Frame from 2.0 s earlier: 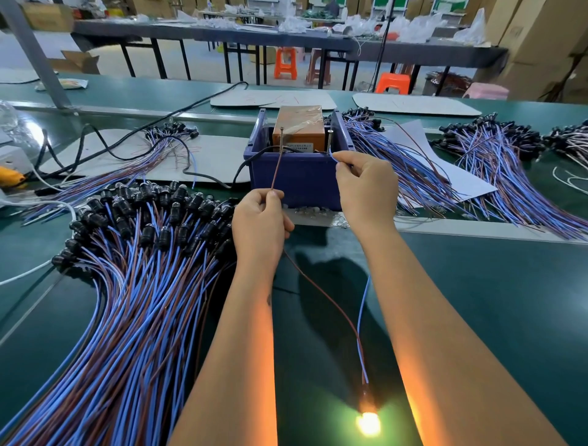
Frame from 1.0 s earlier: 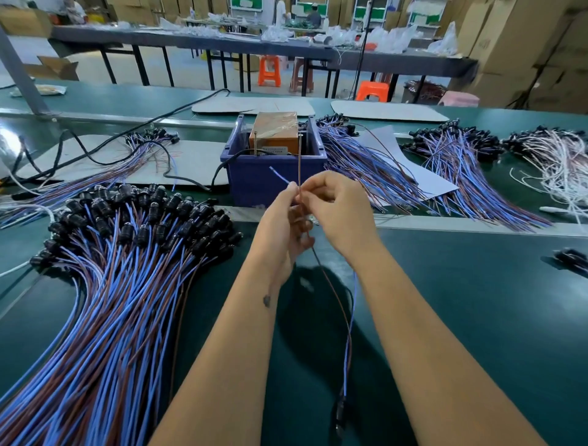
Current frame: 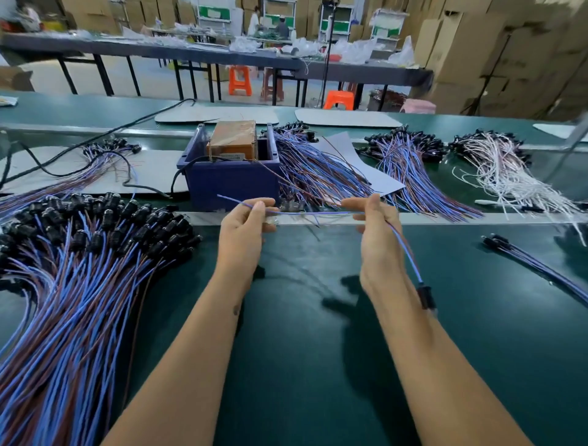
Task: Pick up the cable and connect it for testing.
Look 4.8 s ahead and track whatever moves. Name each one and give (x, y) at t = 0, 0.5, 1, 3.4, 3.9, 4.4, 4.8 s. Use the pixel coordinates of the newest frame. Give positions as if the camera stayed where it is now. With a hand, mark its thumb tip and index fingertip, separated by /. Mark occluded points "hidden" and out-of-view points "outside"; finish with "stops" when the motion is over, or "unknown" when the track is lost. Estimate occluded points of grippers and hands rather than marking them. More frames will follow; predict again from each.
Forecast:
blue and brown bulb cable: (335, 212) (544, 269) hidden hidden hidden hidden hidden
blue and brown bulb cable: hidden hidden hidden (252, 294) (245, 309) (257, 293) (245, 303)
left hand: (258, 203)/(275, 203) (470, 349)/(484, 351) (426, 308)/(443, 307) (229, 219)/(239, 210) (248, 224)/(268, 224) (218, 217)/(237, 213) (207, 223)/(221, 220)
right hand: (373, 196)/(346, 204) (524, 259)/(528, 272) (513, 259)/(535, 238) unknown

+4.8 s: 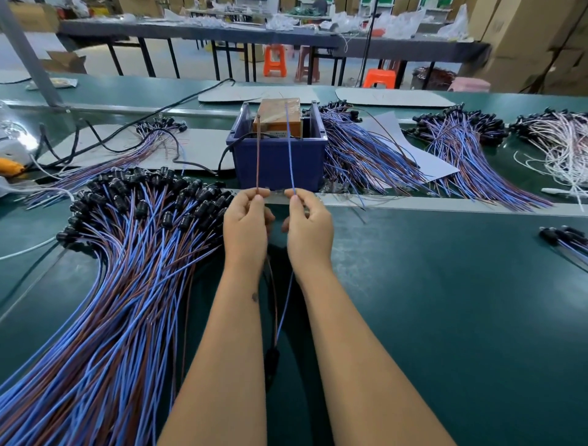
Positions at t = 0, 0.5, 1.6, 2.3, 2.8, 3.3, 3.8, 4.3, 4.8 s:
blue and brown bulb cable: (290, 280) (326, 268) (318, 268) (325, 270) (317, 280) (300, 202) (429, 246) outside outside
left hand: (256, 200)/(270, 196) (263, 203)/(274, 198) (261, 210)/(275, 203) (276, 205)/(289, 201) (292, 197)/(302, 191) (254, 187)/(262, 184) (399, 252)/(399, 255) outside (464, 275)/(473, 282)
right hand: (295, 196)/(283, 192) (336, 200)/(322, 197) (323, 208)/(311, 209) (327, 204)/(315, 204) (290, 210)/(280, 196) (274, 209)/(281, 174) (439, 200)/(424, 212) (553, 269)/(556, 273) (441, 233)/(447, 210)

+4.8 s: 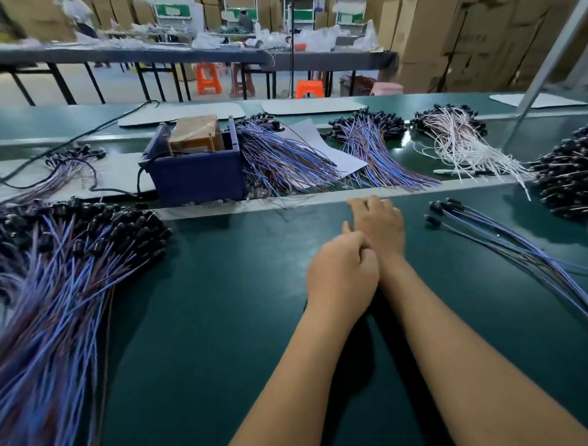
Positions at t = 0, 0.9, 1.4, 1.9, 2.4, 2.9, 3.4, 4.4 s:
blue and brown bulb cable: hidden hidden (178, 211) (222, 220) (237, 231) (228, 235) (214, 262) (217, 284)

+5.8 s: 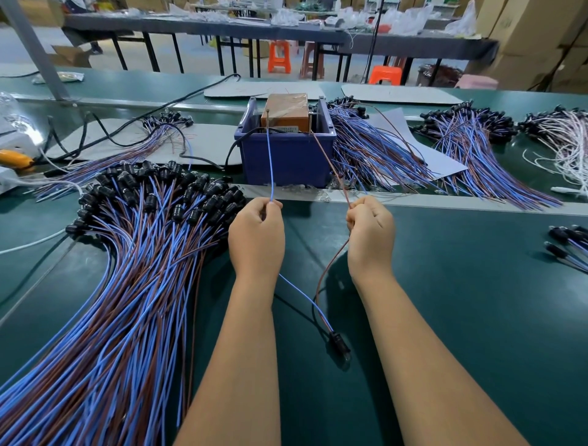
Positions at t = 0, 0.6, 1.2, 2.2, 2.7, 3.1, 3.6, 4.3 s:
blue and brown bulb cable: (287, 281) (286, 285) (284, 286) (286, 271) (311, 247) (292, 197) (415, 265) outside
left hand: (267, 205)/(284, 208) (269, 206)/(284, 209) (265, 206)/(282, 208) (273, 199)/(291, 196) (291, 197)/(304, 208) (269, 189)/(275, 198) (426, 256)/(423, 256) outside
right hand: (351, 218)/(356, 222) (334, 222)/(339, 228) (331, 225)/(337, 231) (338, 213)/(341, 220) (303, 214)/(299, 214) (314, 194)/(305, 184) (423, 199)/(412, 214) outside

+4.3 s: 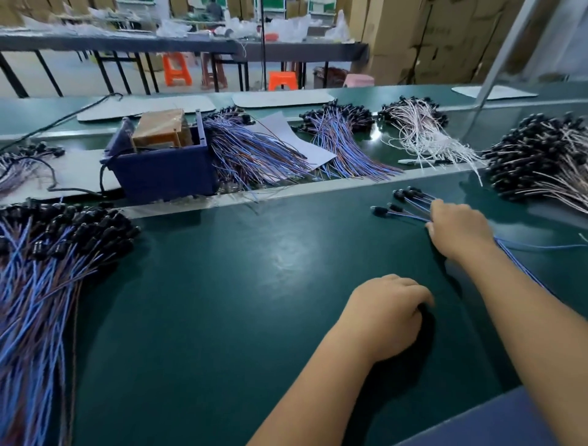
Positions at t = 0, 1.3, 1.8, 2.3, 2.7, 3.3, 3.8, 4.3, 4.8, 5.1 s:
blue and brown bulb cable: hidden hidden (101, 284) (236, 214) (199, 254) (200, 258) (179, 283) (178, 292) stops
left hand: (407, 300)/(429, 295) (111, 239)/(116, 220) (217, 254)/(233, 244) (201, 211)/(214, 220) (185, 211)/(185, 211) (185, 216)/(200, 224) (147, 222)/(165, 222) (140, 220)/(160, 215) (139, 221)/(156, 215) (138, 221)/(155, 214)
right hand: (431, 220)/(441, 214) (179, 241)/(173, 241) unknown

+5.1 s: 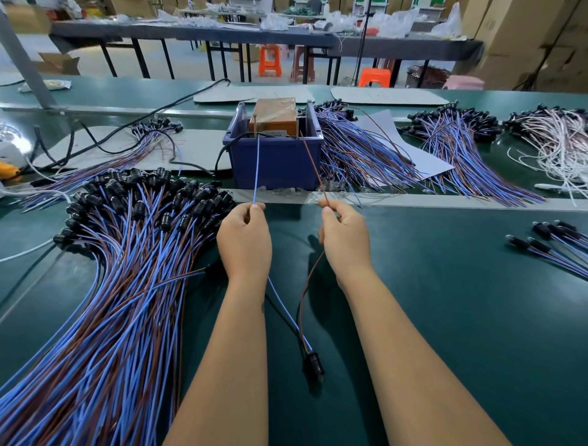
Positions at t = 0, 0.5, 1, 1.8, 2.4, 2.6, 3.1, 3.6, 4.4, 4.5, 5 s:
blue and brown bulb cable: (273, 288) (272, 286) (272, 283) (272, 282) (272, 283) (278, 280) (289, 271) (287, 217) (428, 270) (471, 310) outside
left hand: (250, 207)/(266, 204) (247, 206)/(263, 203) (243, 206)/(261, 204) (243, 206)/(260, 203) (246, 206)/(263, 203) (272, 200)/(290, 199) (287, 200)/(310, 213) (256, 199)/(268, 201) (431, 296)/(442, 294) (461, 323)/(488, 318) (512, 347)/(543, 358)
right hand: (329, 209)/(316, 199) (330, 210)/(318, 202) (330, 208)/(318, 200) (330, 207)/(318, 198) (329, 208)/(317, 199) (323, 204)/(311, 193) (295, 213)/(295, 214) (266, 239)/(272, 200) (416, 209)/(410, 224) (432, 227)/(436, 242) outside

